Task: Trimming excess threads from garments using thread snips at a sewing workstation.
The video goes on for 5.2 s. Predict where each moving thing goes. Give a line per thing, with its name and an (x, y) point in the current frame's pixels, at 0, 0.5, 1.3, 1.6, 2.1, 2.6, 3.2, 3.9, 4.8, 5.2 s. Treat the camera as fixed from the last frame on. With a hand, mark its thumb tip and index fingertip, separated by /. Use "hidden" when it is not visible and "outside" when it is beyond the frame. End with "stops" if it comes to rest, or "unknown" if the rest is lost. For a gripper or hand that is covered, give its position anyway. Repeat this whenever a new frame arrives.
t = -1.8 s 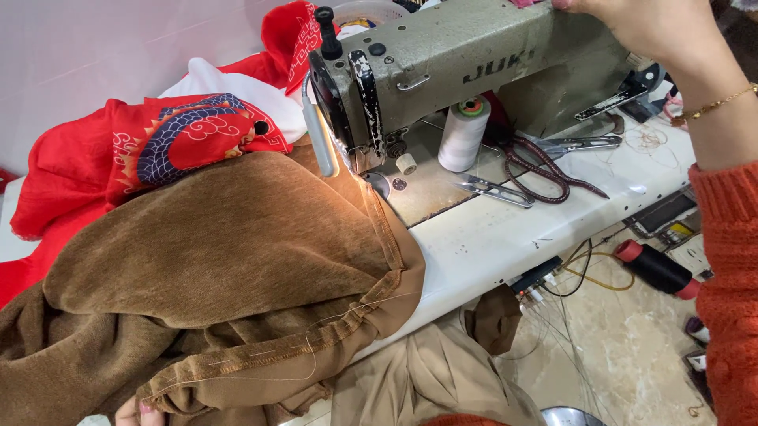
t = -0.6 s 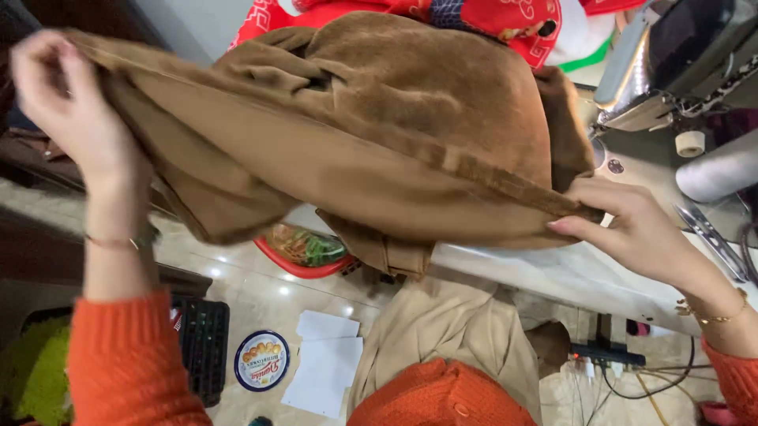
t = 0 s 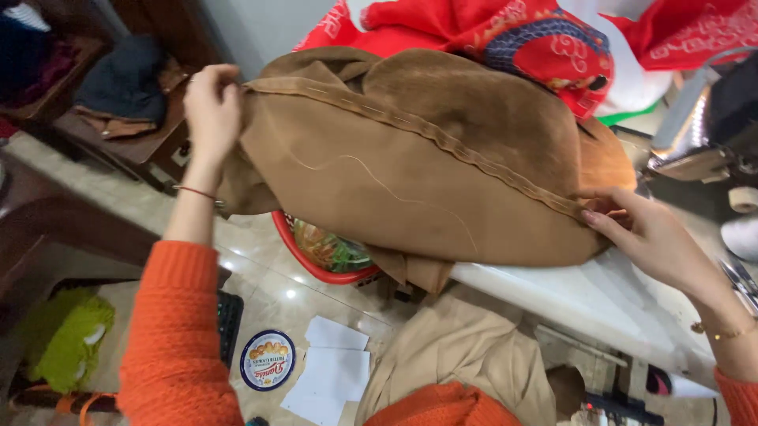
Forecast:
brown fleece-lined garment: (420, 160) (423, 159) (425, 163) (431, 159) (420, 169) (419, 167) (424, 161) (425, 155) (421, 146) (411, 131)
left hand: (228, 89)/(236, 74) (382, 123)/(380, 94) (370, 116)/(375, 124) (328, 130)/(329, 127) (383, 152)/(379, 127) (392, 137)/(389, 145) (373, 129)/(371, 144) (280, 73)/(251, 111) (283, 71)/(271, 43) (458, 175)/(457, 127)
right hand: (589, 217)/(577, 200) (454, 148)/(450, 124) (498, 145)/(494, 147) (512, 163)/(507, 159) (426, 151)/(428, 131) (433, 149)/(437, 148) (471, 163)/(467, 162) (539, 208)/(550, 220) (577, 197)/(581, 158) (581, 192)/(582, 169)

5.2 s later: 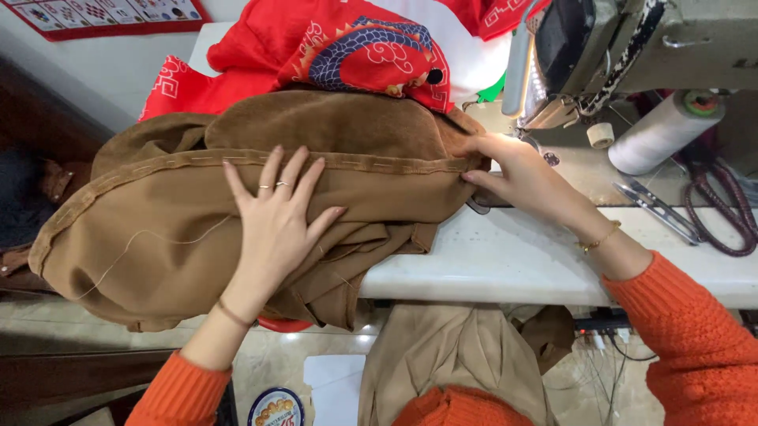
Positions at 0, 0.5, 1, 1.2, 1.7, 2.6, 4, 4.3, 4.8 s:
brown fleece-lined garment: (261, 195) (253, 205) (238, 173) (178, 239) (270, 232) stops
red dragon-print garment with white lining: (355, 50) (342, 48) (343, 47) (347, 104) (429, 368) (454, 375) (448, 368) (450, 374) (473, 383)
left hand: (343, 208)/(322, 162) (351, 200)/(330, 156) (354, 137)/(332, 109) (348, 118)/(334, 116) (312, 206)/(324, 182) (452, 355)/(463, 342) (446, 389)/(426, 336) (439, 398)/(424, 370) outside
right hand: (466, 177)/(459, 155) (389, 78)/(411, 54) (389, 81)/(397, 80) (413, 147)/(416, 141) (453, 333)/(439, 322) (559, 309)/(551, 315) outside/(467, 425) (477, 365)/(462, 332) (640, 375)/(633, 361)

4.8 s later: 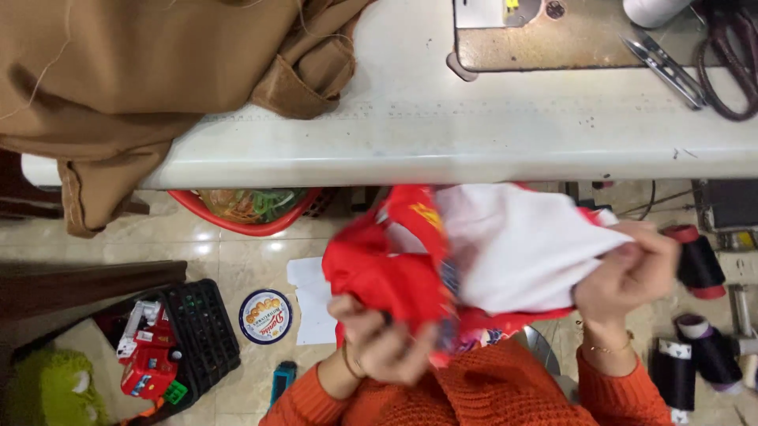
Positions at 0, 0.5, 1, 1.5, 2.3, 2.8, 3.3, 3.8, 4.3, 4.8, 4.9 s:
red dragon-print garment with white lining: (456, 260) (455, 259) (410, 257) (425, 275) (422, 283) (431, 283) stops
left hand: (422, 327)/(433, 336) (460, 302)/(430, 239) (268, 236)/(270, 241) (346, 294)/(317, 292) (419, 242)/(410, 233) (449, 261)/(445, 244) (459, 253)/(460, 243) (460, 238)/(459, 228) (458, 242)/(462, 231) (459, 243)/(459, 234) (469, 257)/(458, 237)
right hand: (631, 242)/(625, 230) (562, 234)/(568, 212) (539, 243)/(544, 243) (526, 288)/(519, 292) (460, 246)/(453, 233) (473, 236)/(463, 235) (468, 257)/(466, 247) (467, 247)/(462, 220) (472, 240)/(470, 230) (467, 242)/(471, 246) (465, 248)/(469, 248)

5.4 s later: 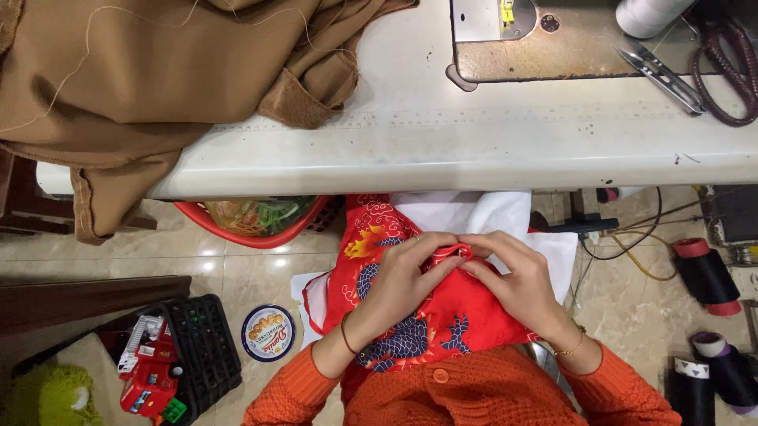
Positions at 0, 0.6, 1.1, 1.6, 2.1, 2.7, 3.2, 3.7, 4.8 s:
left hand: (461, 259)/(464, 242) (461, 270)/(466, 257) (462, 269)/(468, 257) (459, 267)/(457, 258) (458, 263)/(451, 261) (448, 269)/(451, 243) (448, 262)/(450, 248) (455, 258)/(448, 251) (405, 386)/(422, 374)
right hand: (462, 262)/(458, 237) (468, 273)/(470, 251) (466, 270)/(474, 256) (463, 264)/(470, 253) (463, 263)/(468, 256) (463, 257)/(468, 245) (457, 264)/(463, 251) (463, 263)/(471, 248) (460, 243)/(462, 243)

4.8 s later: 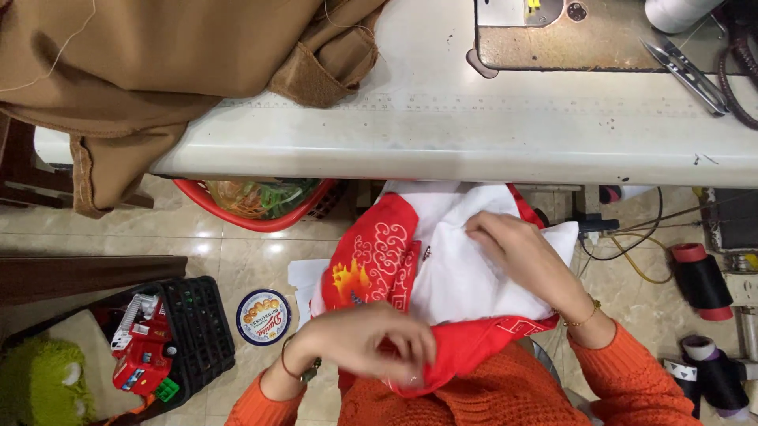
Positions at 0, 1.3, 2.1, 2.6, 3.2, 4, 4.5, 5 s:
metal thread snips: (688, 76) (585, 213) (489, 232) (491, 231) (487, 253) (486, 255) (505, 235) (550, 237)
left hand: (413, 378)/(430, 367) (426, 254)/(433, 252) (441, 252)/(446, 240) (442, 246)/(445, 243) (435, 243)/(438, 245) (436, 250)/(437, 256) (440, 262)/(434, 251) (503, 322)/(477, 309)
right hand: (471, 237)/(473, 236) (600, 207)/(588, 200) (456, 234)/(451, 228) (455, 233)/(450, 225) (483, 268)/(494, 254) (482, 267)/(498, 262) (499, 242)/(518, 231) (526, 239)/(511, 237)

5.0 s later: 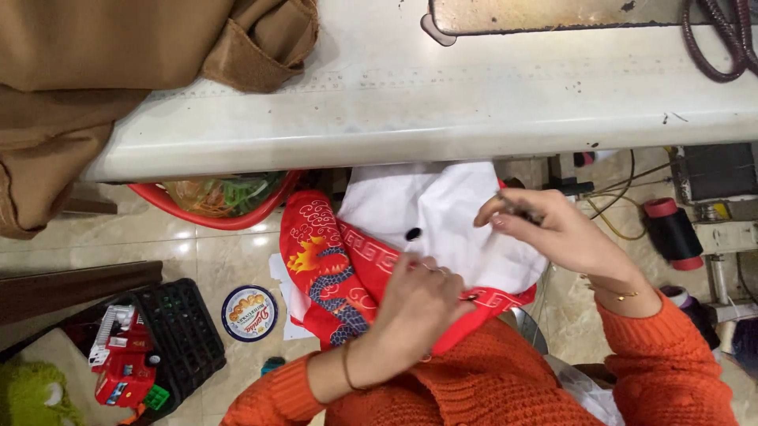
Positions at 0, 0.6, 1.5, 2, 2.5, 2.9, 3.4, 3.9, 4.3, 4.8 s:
metal thread snips: (521, 212) (560, 43) (572, 42) stops
left hand: (479, 304)/(452, 293) (425, 259)/(421, 254) (436, 267)/(436, 256) (421, 261)/(428, 248) (430, 277)/(434, 268) (438, 293)/(437, 267) (423, 285)/(440, 269) (437, 281)/(438, 274) (442, 278)/(443, 270) (442, 272)/(445, 267)
right hand: (496, 217)/(480, 216) (546, 71)/(548, 43) (445, 270)/(446, 265) (425, 273)/(420, 240) (436, 279)/(440, 264) (434, 287)/(447, 269) (441, 285)/(442, 277) (445, 287)/(442, 264) (457, 278)/(456, 260) (457, 274)/(461, 262)

